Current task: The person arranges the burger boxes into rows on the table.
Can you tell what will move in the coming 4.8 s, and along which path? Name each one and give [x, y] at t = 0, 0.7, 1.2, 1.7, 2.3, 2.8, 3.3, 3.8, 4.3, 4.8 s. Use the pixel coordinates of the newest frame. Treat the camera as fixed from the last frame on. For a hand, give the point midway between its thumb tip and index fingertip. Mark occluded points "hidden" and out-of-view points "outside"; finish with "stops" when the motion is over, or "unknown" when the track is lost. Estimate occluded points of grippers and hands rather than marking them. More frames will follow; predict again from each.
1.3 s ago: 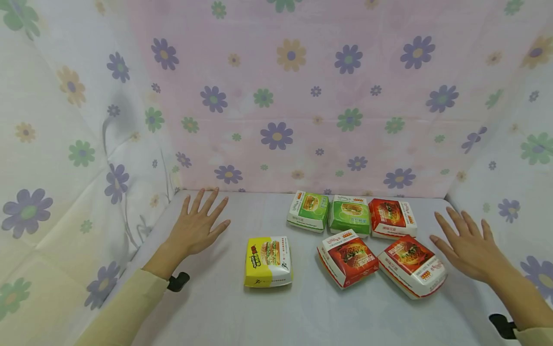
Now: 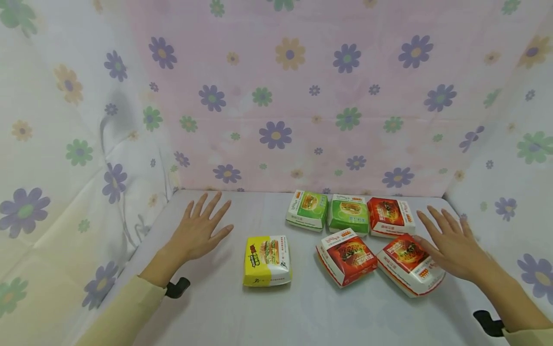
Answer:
right hand: [409, 225] [394, 230] [380, 229] [367, 230] [347, 230] [324, 231] [305, 232] [285, 236] [279, 238] [278, 239]

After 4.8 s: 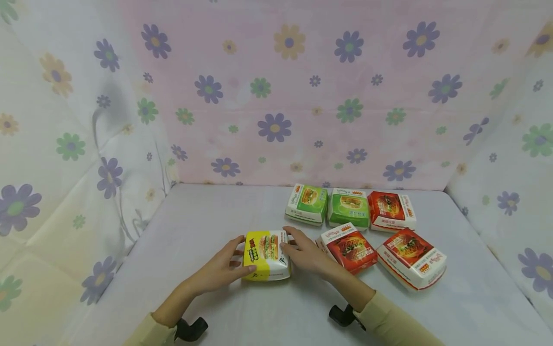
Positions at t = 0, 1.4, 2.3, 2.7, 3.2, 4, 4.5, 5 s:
left hand: [245, 250] [245, 246] [244, 242] [235, 241] [240, 247] [244, 241] [246, 235] [245, 235]
right hand: [277, 235] [278, 239] [281, 244] [281, 236] [277, 239] [277, 251] [278, 261] [280, 262]

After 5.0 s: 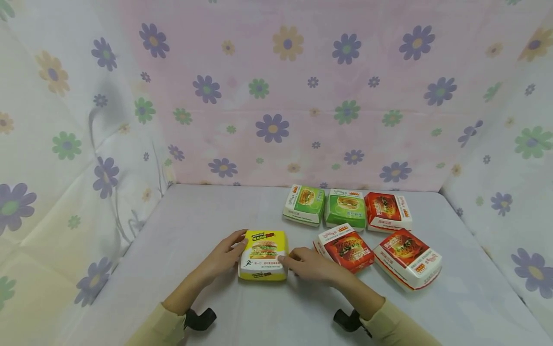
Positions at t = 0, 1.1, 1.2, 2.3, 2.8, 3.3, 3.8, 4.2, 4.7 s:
yellow and white burger box: [263, 254] [263, 255] [263, 255] [263, 248] [265, 233] [264, 217] [260, 208] [258, 201] [254, 193]
left hand: [243, 235] [243, 247] [243, 247] [243, 240] [244, 227] [243, 212] [241, 203] [238, 196] [235, 187]
right hand: [277, 263] [275, 257] [275, 258] [274, 247] [275, 233] [273, 221] [272, 214] [268, 206] [264, 194]

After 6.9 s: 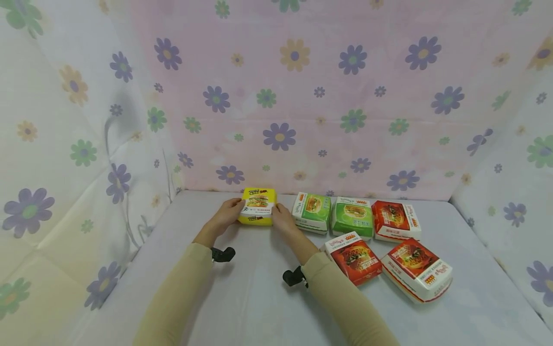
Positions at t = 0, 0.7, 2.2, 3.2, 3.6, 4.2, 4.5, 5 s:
left hand: [238, 199] [236, 201] [231, 203] [241, 216] [258, 222] [288, 233] [300, 236] [314, 238]
right hand: [271, 204] [270, 205] [265, 213] [283, 234] [305, 244] [357, 262] [369, 272] [369, 274]

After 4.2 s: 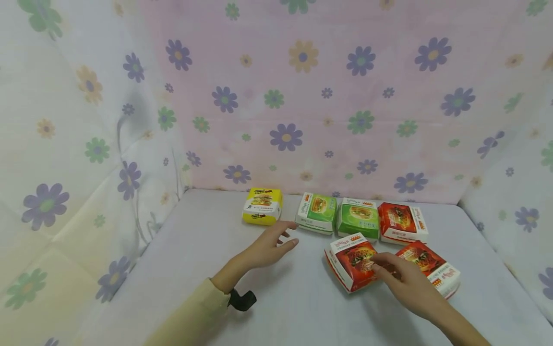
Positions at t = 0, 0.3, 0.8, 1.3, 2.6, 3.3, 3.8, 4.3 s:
left hand: [293, 233] [305, 236] [319, 239] [330, 241] [329, 263] [327, 242] [335, 238] [334, 242]
right hand: [362, 263] [374, 274] [374, 275] [375, 265] [369, 256] [371, 265] [370, 273] [368, 271]

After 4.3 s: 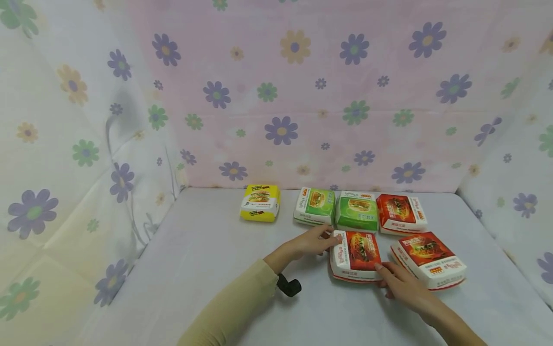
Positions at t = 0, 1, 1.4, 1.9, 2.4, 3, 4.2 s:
red and white burger box: [355, 255] [348, 257] [348, 257] [348, 257] [348, 257] [347, 257] [332, 250]
left hand: [334, 236] [326, 255] [324, 256] [323, 238] [326, 239] [323, 246] [311, 235]
right hand: [368, 264] [364, 244] [364, 246] [368, 266] [363, 268] [362, 259] [346, 254]

